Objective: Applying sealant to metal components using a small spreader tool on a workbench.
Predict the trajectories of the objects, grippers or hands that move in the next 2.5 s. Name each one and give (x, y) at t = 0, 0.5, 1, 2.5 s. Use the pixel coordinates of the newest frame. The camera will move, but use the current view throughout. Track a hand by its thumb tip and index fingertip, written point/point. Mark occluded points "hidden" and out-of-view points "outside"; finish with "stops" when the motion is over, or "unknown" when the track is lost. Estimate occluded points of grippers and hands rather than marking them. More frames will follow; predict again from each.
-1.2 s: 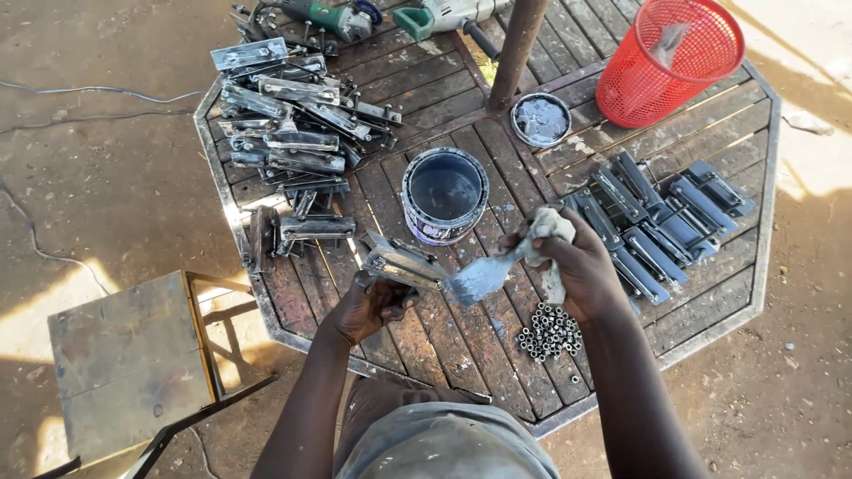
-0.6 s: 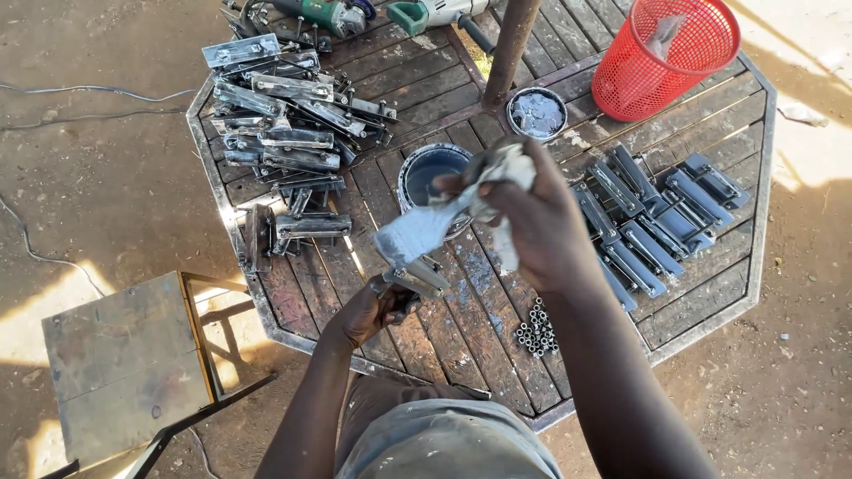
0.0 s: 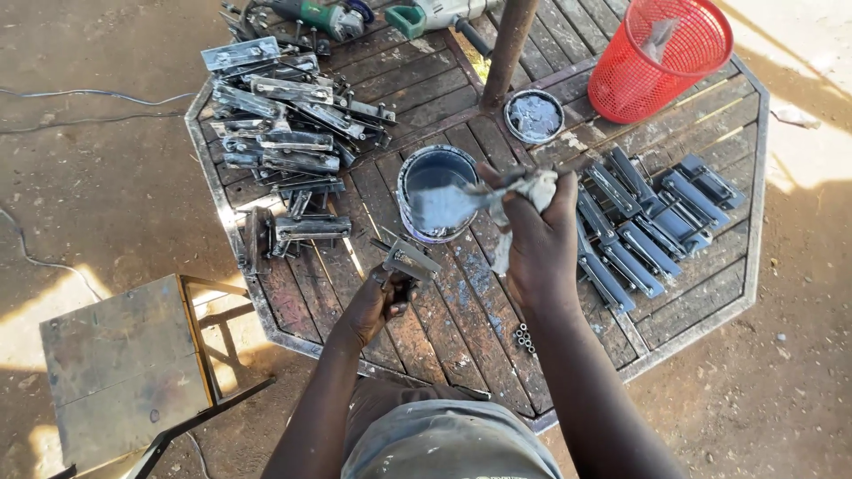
paintbrush with white rag around its handle: (482, 200) (478, 209) (507, 207) (475, 276)
metal latch bracket: (409, 258) (405, 244) (394, 249) (435, 266)
left hand: (394, 262)/(415, 279) (390, 243)/(421, 268) (373, 246)/(411, 272) (419, 265)/(445, 303)
right hand: (500, 195)/(525, 174) (499, 220)/(520, 197) (524, 211)/(561, 193) (457, 296)/(465, 255)

